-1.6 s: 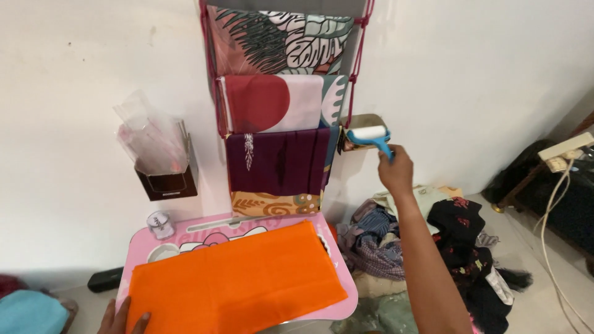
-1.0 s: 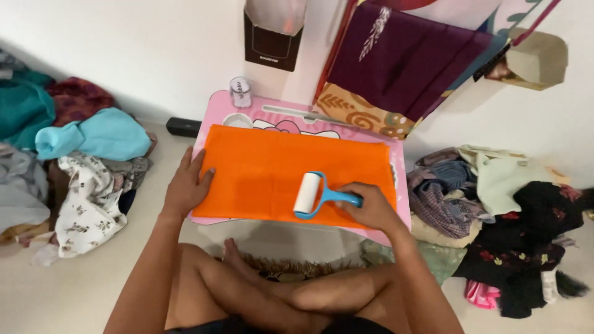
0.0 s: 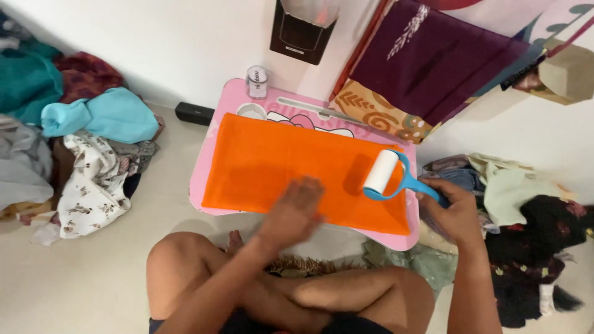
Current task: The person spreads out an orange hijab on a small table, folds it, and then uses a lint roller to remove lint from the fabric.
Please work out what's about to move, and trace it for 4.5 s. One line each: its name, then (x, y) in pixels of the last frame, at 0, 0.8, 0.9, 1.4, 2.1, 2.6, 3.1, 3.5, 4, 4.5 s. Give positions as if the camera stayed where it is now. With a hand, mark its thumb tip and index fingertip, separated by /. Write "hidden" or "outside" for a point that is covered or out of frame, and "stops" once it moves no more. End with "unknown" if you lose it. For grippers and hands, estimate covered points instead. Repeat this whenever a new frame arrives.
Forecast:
blue lint roller: (399, 179) (223, 172) (238, 174) (265, 161) (280, 143) (226, 118) (288, 131) (356, 147) (335, 146) (366, 170)
left hand: (319, 212)/(317, 182) (360, 239)/(356, 195) (355, 226)/(353, 193) (361, 235)/(356, 193) (357, 213)/(348, 179) (349, 213)/(353, 182) (245, 143)/(240, 122) (247, 141)/(234, 123) stops
right hand: (416, 196)/(420, 182) (242, 181)/(237, 170) (258, 181)/(250, 169) (282, 167)/(275, 161) (297, 151)/(291, 139) (246, 125)/(240, 116) (305, 137)/(300, 126) (372, 152)/(368, 142) (354, 156)/(351, 144) (383, 178)/(380, 167)

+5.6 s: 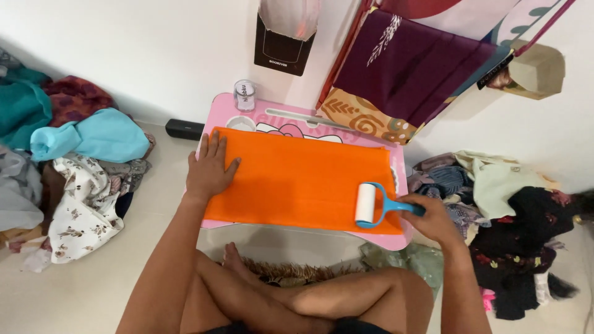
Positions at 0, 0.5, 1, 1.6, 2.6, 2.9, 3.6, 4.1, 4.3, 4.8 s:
blue lint roller: (381, 204) (307, 193) (362, 208) (419, 218) (388, 191) (387, 188) (349, 203) (339, 150) (333, 196) (312, 142)
left hand: (240, 158)/(224, 140) (232, 185)/(220, 168) (233, 190)/(215, 171) (363, 250)/(361, 216) (374, 270)/(380, 231) (372, 268)/(379, 232) (367, 268)/(380, 253) (356, 263)/(365, 232) (339, 249)/(338, 220) (338, 256)/(338, 220)
right hand: (400, 214)/(396, 201) (326, 201)/(321, 189) (380, 216)/(378, 204) (426, 242)/(428, 228) (393, 201)/(393, 192) (390, 200)/(391, 190) (355, 217)/(357, 205) (343, 163)/(343, 155) (339, 207)/(340, 196) (315, 153)/(318, 152)

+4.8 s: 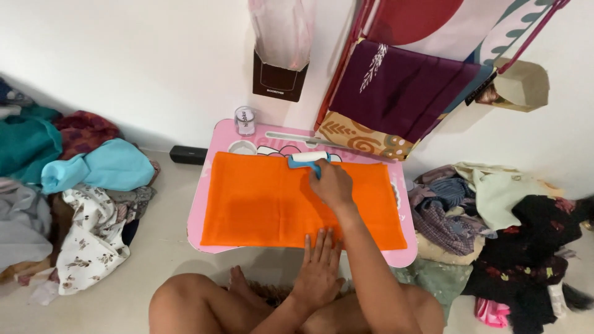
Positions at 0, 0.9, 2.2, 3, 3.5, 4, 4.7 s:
blue lint roller: (311, 163) (278, 169) (214, 157) (207, 207) (227, 222) (282, 219) (389, 226)
left hand: (343, 276)/(340, 240) (306, 271)/(292, 233) (252, 252)/(230, 233) (201, 238)/(186, 219) (196, 228)/(185, 205) (245, 222)/(232, 199) (242, 226)/(224, 203)
right hand: (315, 173)/(318, 172) (281, 181)/(283, 178) (222, 170)/(224, 161) (226, 213)/(219, 201) (246, 232)/(240, 218) (299, 227)/(293, 216) (407, 237)/(403, 224)

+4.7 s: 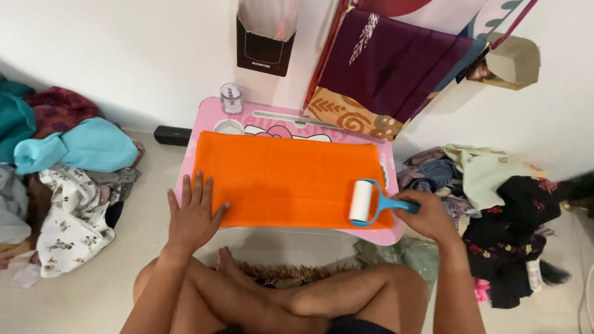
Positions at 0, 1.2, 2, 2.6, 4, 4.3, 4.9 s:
blue lint roller: (377, 202) (426, 207) (367, 146) (350, 162) (360, 165) (513, 100) (512, 74)
left hand: (229, 202)/(210, 181) (384, 265)/(382, 223) (387, 269)/(389, 228) (385, 263)/(393, 235) (360, 239)/(363, 226) (362, 234)/(362, 227) (369, 247)/(371, 222)
right hand: (394, 212)/(390, 199) (434, 230)/(435, 215) (372, 155)/(372, 145) (356, 172)/(354, 163) (372, 178)/(369, 165) (514, 128)/(521, 113) (517, 87)/(530, 75)

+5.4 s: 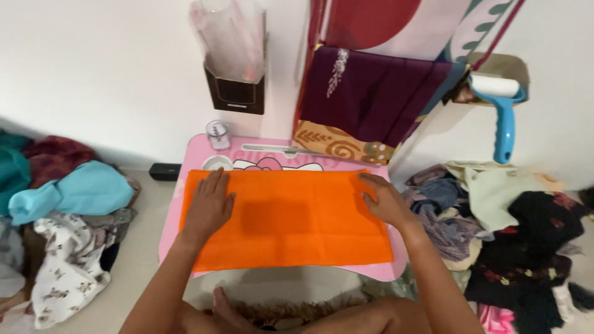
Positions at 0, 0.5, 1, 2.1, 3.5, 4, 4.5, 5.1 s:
blue lint roller: (501, 99) (501, 99) (501, 99) (501, 99) (501, 99) (501, 99) (540, 115) (279, 249)
folded orange hijab: (286, 218) (280, 219) (279, 217) (279, 205) (270, 216) stops
left hand: (236, 197)/(230, 175) (212, 188)/(212, 178) (201, 178)/(203, 174) (182, 250)/(186, 249) (296, 282)/(295, 249) unknown
right hand: (368, 193)/(358, 178) (357, 185)/(352, 175) (359, 183)/(361, 175) (382, 246)/(383, 242) (382, 244)/(381, 230) (503, 159)/(508, 153) (529, 144)/(543, 128) (281, 270)/(285, 252)

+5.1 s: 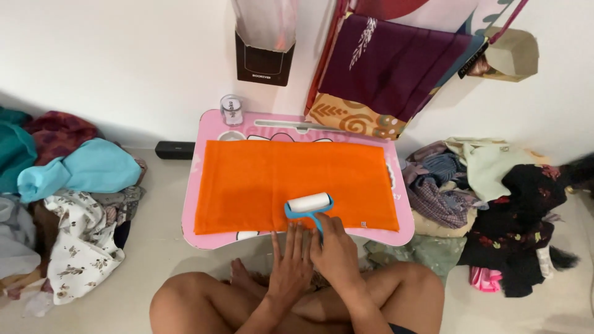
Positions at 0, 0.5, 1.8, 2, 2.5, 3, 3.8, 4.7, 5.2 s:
blue lint roller: (311, 212) (297, 152) (344, 209) (336, 164) (361, 215) (348, 148) (370, 148) (373, 151) (336, 194)
left hand: (312, 256)/(311, 229) (308, 257)/(310, 234) (339, 252)/(342, 227) (338, 255)/(339, 229) (355, 252)/(357, 227) (348, 249)/(356, 227) (362, 254)/(370, 229) (364, 258)/(371, 230) (332, 260)/(330, 232)
right hand: (314, 231)/(316, 215) (303, 164)/(302, 154) (347, 227)/(349, 211) (339, 179)/(339, 168) (363, 230)/(367, 219) (351, 159)/(350, 151) (372, 160)/(372, 151) (376, 161)/(375, 153) (340, 211)/(338, 197)

